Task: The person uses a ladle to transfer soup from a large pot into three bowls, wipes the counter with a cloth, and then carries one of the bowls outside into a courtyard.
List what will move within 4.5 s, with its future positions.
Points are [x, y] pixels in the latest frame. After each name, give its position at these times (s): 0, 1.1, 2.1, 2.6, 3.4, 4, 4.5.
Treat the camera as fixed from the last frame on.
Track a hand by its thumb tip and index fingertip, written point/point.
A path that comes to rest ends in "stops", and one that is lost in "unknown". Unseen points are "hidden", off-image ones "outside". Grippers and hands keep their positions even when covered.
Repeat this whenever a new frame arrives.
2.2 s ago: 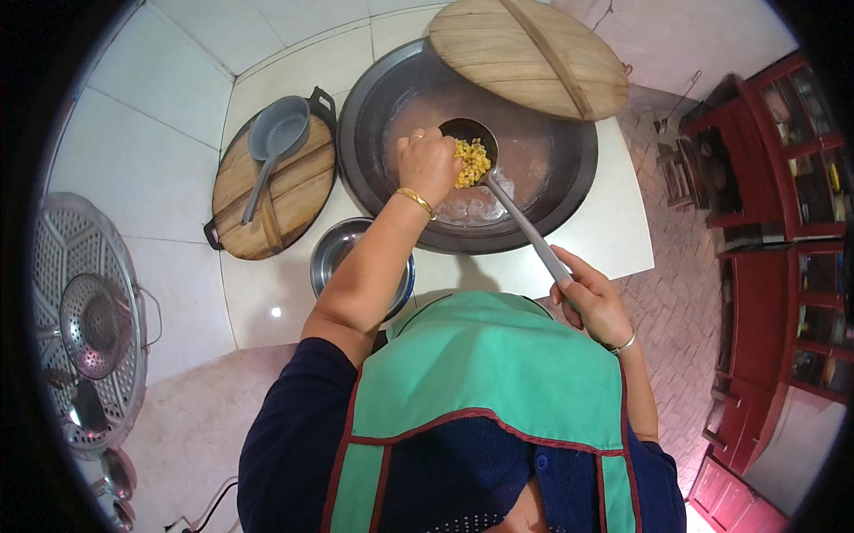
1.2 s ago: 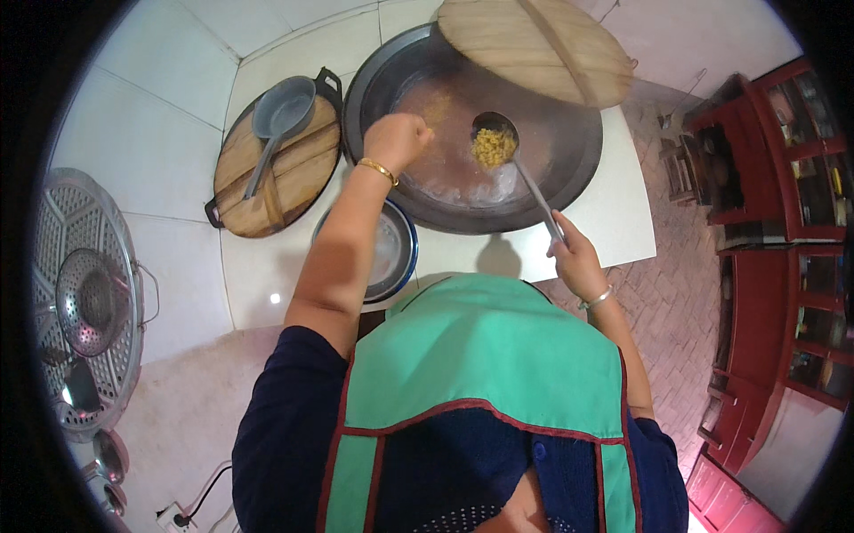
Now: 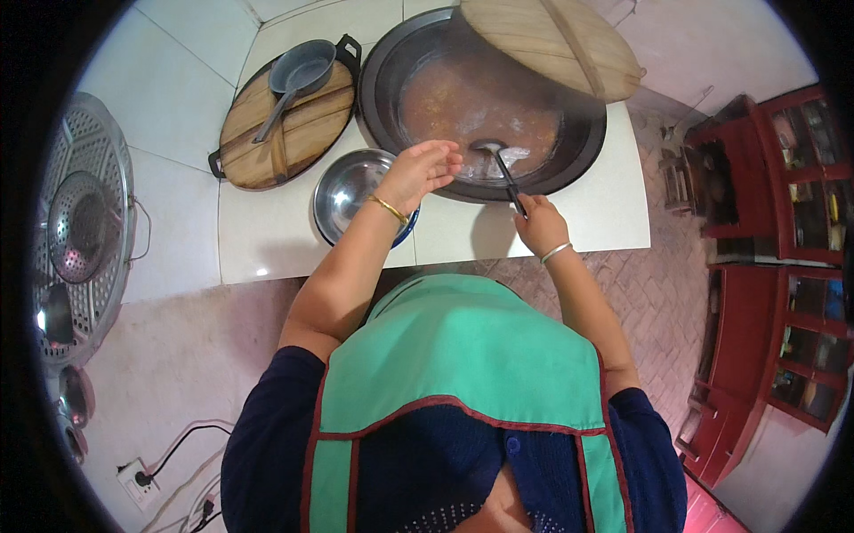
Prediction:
long-handled metal ladle: [502, 165] [492, 164] [492, 164] [492, 164] [470, 142] [508, 127] [488, 106]
stainless steel bowl: [356, 195] [312, 173] [431, 215] [374, 216] [283, 251] [263, 249] [263, 249]
pale green enamel bowl with blue rim: hidden hidden [389, 250] [419, 225] stops
left hand: [444, 147]/[454, 146] [293, 189]/[283, 166] [363, 236]/[357, 212] [343, 242]/[349, 232] [279, 279]/[282, 277] [326, 226]/[329, 227] [358, 233]/[356, 233]
right hand: [522, 213]/[523, 191] [376, 187]/[391, 169] [484, 232]/[483, 209] [468, 200]/[468, 172] [498, 154]/[498, 141] [538, 152]/[542, 145] [499, 123]/[501, 117]

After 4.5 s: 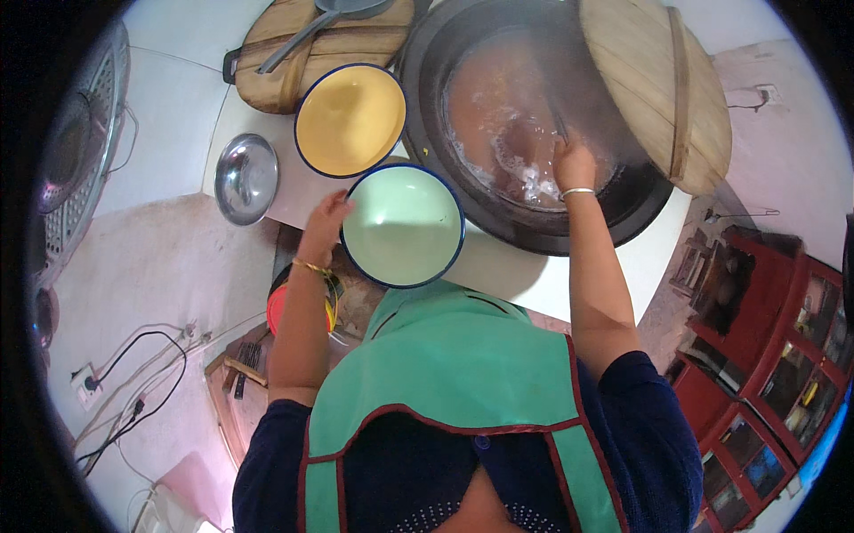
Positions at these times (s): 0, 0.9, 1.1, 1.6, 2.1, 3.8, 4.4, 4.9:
long-handled metal ladle: [555, 117] [592, 146] [556, 156] [547, 164] [465, 139] [524, 150] [437, 140] [435, 116]
left hand: [347, 201]/[347, 196] [341, 212]/[339, 197] [363, 217]/[364, 198] [376, 203]/[391, 191] [344, 225]/[359, 208] [364, 227]/[378, 214] [355, 228]/[370, 211] [381, 199]/[391, 182]
right hand: [556, 142]/[563, 135] [599, 178]/[604, 170] [582, 181]/[574, 184] [602, 218]/[589, 217] [572, 200]/[551, 198] [579, 191]/[567, 185] [548, 202]/[529, 187] [514, 215]/[517, 187]

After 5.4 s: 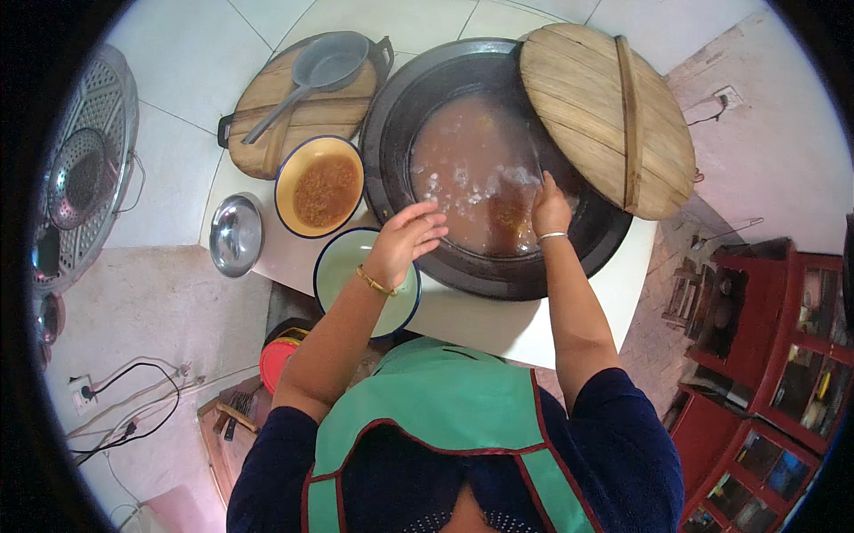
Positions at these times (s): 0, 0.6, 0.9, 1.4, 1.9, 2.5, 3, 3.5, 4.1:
long-handled metal ladle: [534, 149] [489, 156] [477, 169] [366, 202] [468, 180] [545, 234] [503, 224] [365, 210] [546, 201]
left hand: [428, 217]/[436, 208] [428, 217]/[438, 207] [397, 233]/[410, 221] [345, 270]/[360, 253] [382, 260]/[395, 245] [470, 252]/[476, 241] [418, 273]/[430, 257] [338, 299]/[349, 279] [402, 270]/[414, 256]
right hand: [540, 187]/[548, 172] [537, 193]/[527, 186] [542, 209]/[529, 202] [446, 238]/[436, 228] [507, 260]/[511, 235] [577, 266]/[571, 259] [568, 277]/[556, 263] [434, 243]/[426, 231] [558, 249]/[563, 233]

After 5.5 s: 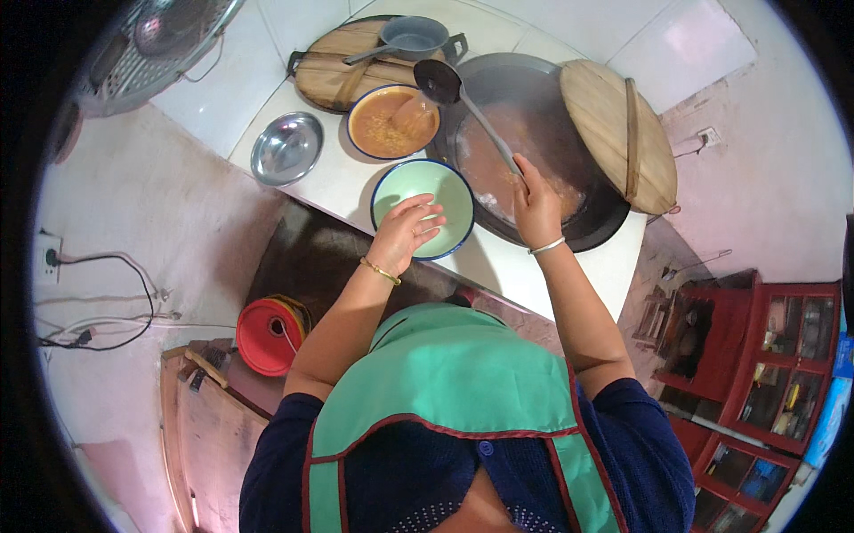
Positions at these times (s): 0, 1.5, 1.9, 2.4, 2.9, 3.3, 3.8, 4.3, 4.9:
long-handled metal ladle: [474, 112] [469, 132] [488, 136] [590, 201] [566, 216] [560, 200] [490, 215] [540, 175] [537, 207]
left hand: [426, 207]/[433, 199] [406, 199]/[413, 190] [433, 198]/[439, 192] [517, 205]/[517, 203] [517, 214]/[518, 211] [483, 234]/[486, 226] [428, 259]/[431, 257] [445, 253]/[449, 253] [483, 230]/[484, 236]
right hand: [519, 179]/[522, 159] [524, 167]/[513, 161] [550, 181]/[535, 174] [603, 236]/[605, 228] [603, 251]/[593, 247] [612, 248]/[600, 240] [560, 263]/[547, 250] [577, 250]/[578, 233] [573, 236]/[564, 232]

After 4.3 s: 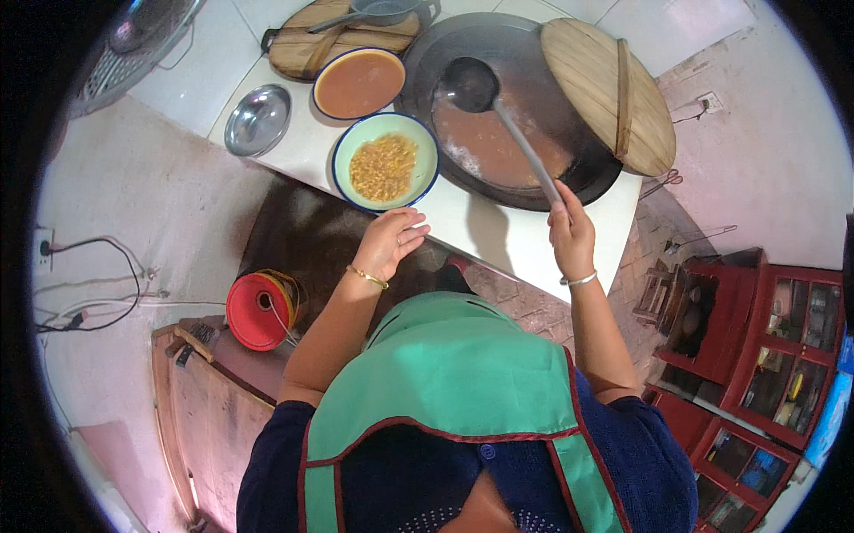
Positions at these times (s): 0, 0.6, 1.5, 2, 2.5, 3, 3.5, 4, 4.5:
long-handled metal ladle: [510, 125] [517, 165] [466, 152] [567, 158] [533, 183] [488, 140] [465, 131] [574, 171] [538, 170]
left hand: [408, 211]/[415, 211] [448, 185]/[451, 192] [407, 216]/[413, 214] [466, 199]/[470, 202] [469, 192]/[474, 193] [423, 211]/[431, 208] [431, 209]/[439, 206] [484, 197]/[488, 199] [464, 202]/[470, 203]
right hand: [554, 206]/[556, 187] [558, 196]/[548, 192] [537, 212]/[526, 196] [579, 206]/[584, 193] [578, 218]/[567, 214] [569, 194]/[552, 184] [534, 219]/[536, 195] [588, 204]/[591, 196] [588, 214]/[576, 208]

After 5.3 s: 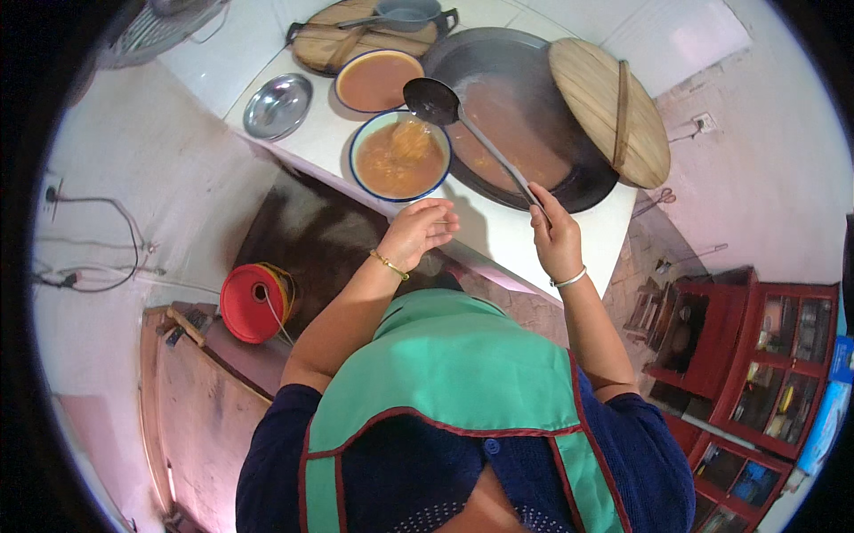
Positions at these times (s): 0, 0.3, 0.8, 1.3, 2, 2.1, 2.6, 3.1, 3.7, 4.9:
long-handled metal ladle: [475, 131] [577, 149] [567, 167] [548, 143] [470, 153] [472, 138] [542, 168] [529, 152] [455, 136] [374, 55]
stainless steel bowl: [278, 107] [278, 107] [278, 107] [278, 107] [278, 107] [278, 107] [278, 107] [278, 107] [278, 107] [295, 104]
left hand: [444, 208]/[451, 206] [491, 190]/[494, 191] [525, 148]/[522, 150] [491, 170]/[495, 171] [436, 216]/[444, 211] [442, 213]/[449, 209] [462, 189]/[468, 191] [444, 160]/[454, 161] [327, 134]/[338, 133] [292, 148]/[297, 145]
right hand: [536, 209]/[537, 188] [586, 195]/[591, 184] [579, 185]/[576, 182] [595, 190]/[583, 184] [531, 214]/[527, 198] [532, 219]/[532, 195] [560, 201]/[562, 195] [585, 204]/[573, 198] [501, 237]/[505, 209] [454, 106]/[436, 101]

